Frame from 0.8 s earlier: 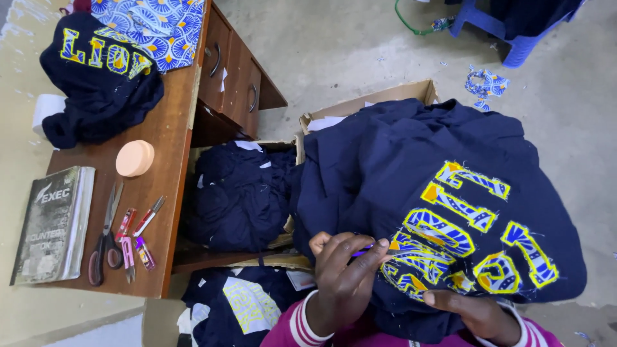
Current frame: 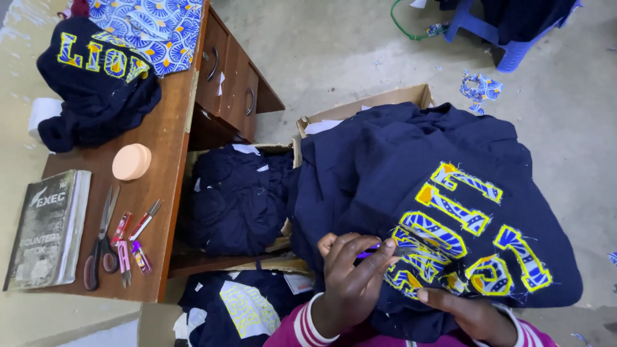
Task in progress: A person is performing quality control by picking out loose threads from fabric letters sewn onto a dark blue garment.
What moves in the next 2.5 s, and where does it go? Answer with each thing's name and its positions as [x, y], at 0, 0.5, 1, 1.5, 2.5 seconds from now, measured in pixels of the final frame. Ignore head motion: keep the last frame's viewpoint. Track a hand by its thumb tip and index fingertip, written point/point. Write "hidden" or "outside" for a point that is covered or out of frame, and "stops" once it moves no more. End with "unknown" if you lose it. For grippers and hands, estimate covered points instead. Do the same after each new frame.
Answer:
purple thread snips: [381, 253] [376, 254] [368, 247] [361, 247] [367, 249]
left hand: [394, 253]/[392, 244] [394, 262]/[388, 247] [376, 248]/[374, 241] [376, 249]/[378, 243] [377, 252]/[384, 244]
right hand: [419, 289]/[406, 255] [430, 292]/[421, 264] [442, 302]/[432, 291] [438, 303]/[426, 289] [430, 297]/[419, 261]

